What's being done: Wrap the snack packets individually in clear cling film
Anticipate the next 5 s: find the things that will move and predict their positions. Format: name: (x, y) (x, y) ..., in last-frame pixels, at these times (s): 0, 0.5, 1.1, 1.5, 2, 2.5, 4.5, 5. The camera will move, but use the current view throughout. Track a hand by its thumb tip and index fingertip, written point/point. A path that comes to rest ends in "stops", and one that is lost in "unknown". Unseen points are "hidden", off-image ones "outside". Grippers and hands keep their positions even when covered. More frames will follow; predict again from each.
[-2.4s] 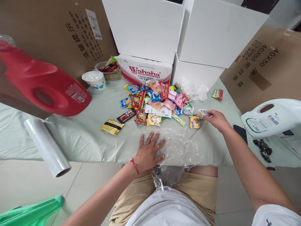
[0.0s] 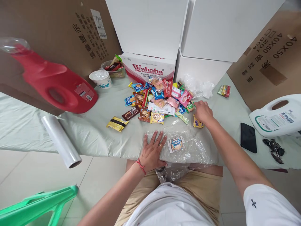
clear cling film sheet: (184, 151) (184, 151) (184, 151) (182, 154) (180, 143) (169, 142) (171, 148) (185, 142)
green cracker packet: (190, 107) (193, 122) (176, 145) (177, 144) (177, 144) (177, 144) (173, 145) (178, 143)
left hand: (167, 164)/(167, 137) (167, 164)/(167, 137) (167, 165)/(165, 136) (165, 166)/(163, 136) (157, 143)/(161, 135) (147, 136)/(147, 133) unknown
right hand: (195, 110)/(192, 105) (195, 126)/(188, 118) (185, 158)/(178, 145) (198, 165)/(188, 163) (187, 136)/(186, 138) (184, 132)/(183, 131) (181, 149)/(172, 153) (186, 149)/(178, 151)

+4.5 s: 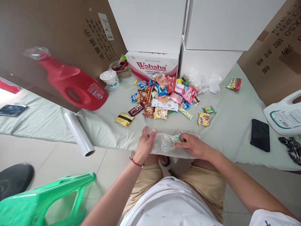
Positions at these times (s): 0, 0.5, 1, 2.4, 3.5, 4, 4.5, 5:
cling film roll: (79, 134) (79, 134) (79, 134) (79, 134) (79, 134) (79, 134) (79, 136) (145, 148)
clear cling film sheet: (169, 142) (181, 137) (189, 137) (159, 135) (194, 133) (249, 84) (252, 84) (256, 85)
green cracker packet: (175, 140) (180, 138) (187, 138) (160, 135) (194, 133) (249, 84) (252, 85) (256, 86)
right hand: (183, 145)/(174, 148) (187, 145)/(179, 146) (190, 134)/(191, 136) (158, 146)/(155, 138) (196, 137)/(192, 133) (251, 84)/(248, 87) (212, 119)/(211, 119) (162, 131)/(163, 137)

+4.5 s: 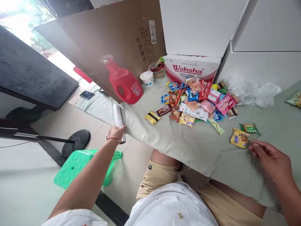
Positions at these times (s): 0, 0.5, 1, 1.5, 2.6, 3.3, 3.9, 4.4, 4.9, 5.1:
cling film roll: (119, 123) (166, 149) (186, 153) (188, 156) (192, 162) (194, 164) (195, 164) stops
left hand: (127, 124)/(123, 127) (170, 167)/(168, 163) (188, 173)/(185, 165) (191, 168)/(189, 165) (194, 173)/(194, 167) (196, 175)/(196, 167) (194, 179)/(194, 174) (193, 179)/(194, 173) (191, 180)/(193, 176) (192, 181)/(192, 178)
right hand: (254, 142)/(250, 141) (188, 142)/(187, 147) (202, 142)/(204, 151) (201, 143)/(204, 148) (209, 151)/(209, 155) (212, 144)/(208, 148) (215, 145)/(208, 150) (217, 144)/(213, 153) (224, 143)/(212, 152) (217, 142)/(211, 149)

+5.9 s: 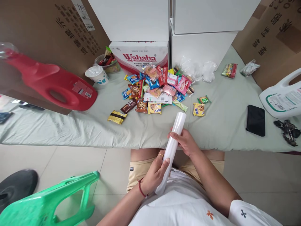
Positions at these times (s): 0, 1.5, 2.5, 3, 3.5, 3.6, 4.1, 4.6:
cling film roll: (171, 151) (162, 145) (163, 143) (164, 143) (163, 143) (165, 145) (156, 136) (152, 131)
clear cling film sheet: hidden hidden hidden (168, 120) (167, 126) (166, 126) (165, 123) (162, 132)
left hand: (170, 158)/(170, 158) (163, 154)/(163, 151) (164, 151)/(163, 149) (156, 143)/(167, 141) (157, 138)/(159, 131) (156, 134)/(162, 130) (162, 127)/(152, 126) (158, 124)/(147, 124)
right hand: (169, 133)/(170, 132) (172, 131)/(171, 131) (175, 125)/(173, 129) (168, 125)/(168, 131) (169, 121)/(173, 126) (166, 120)/(169, 126) (171, 117)/(170, 121) (163, 140)/(169, 145)

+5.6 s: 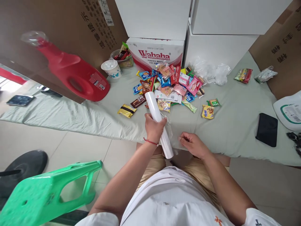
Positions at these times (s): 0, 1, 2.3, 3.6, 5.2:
cling film roll: (159, 125) (160, 125) (170, 141) (146, 139) (148, 142)
clear cling film sheet: (168, 127) (170, 126) (179, 134) (184, 134) (183, 132)
white spicy-strip snack packets: (168, 96) (168, 96) (168, 96) (168, 96) (184, 97)
left hand: (165, 118)/(154, 117) (166, 118)/(155, 116) (170, 129)/(170, 128) (155, 128)/(147, 124) (159, 122)/(164, 121)
right hand: (176, 140)/(180, 145) (174, 140)/(175, 143) (173, 130)/(175, 137) (206, 124)/(208, 131) (194, 97)/(192, 99)

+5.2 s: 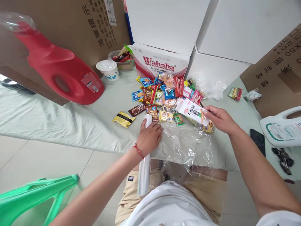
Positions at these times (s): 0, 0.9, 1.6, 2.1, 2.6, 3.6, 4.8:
cling film roll: (145, 155) (134, 141) (134, 141) (139, 157) (141, 155) (87, 139) (101, 135)
clear cling film sheet: (253, 95) (253, 95) (250, 85) (247, 75) stops
green cracker packet: (253, 96) (253, 96) (250, 85) (247, 75) stops
clear cling film sheet: (186, 146) (177, 144) (177, 144) (177, 144) (182, 152) (179, 152) (181, 149)
white spicy-strip snack packets: (192, 111) (189, 140) stops
red and green snack packet: (235, 94) (235, 94) (239, 85) (244, 76) hidden hidden hidden
right hand: (202, 113)/(197, 113) (233, 104)/(231, 103) unknown

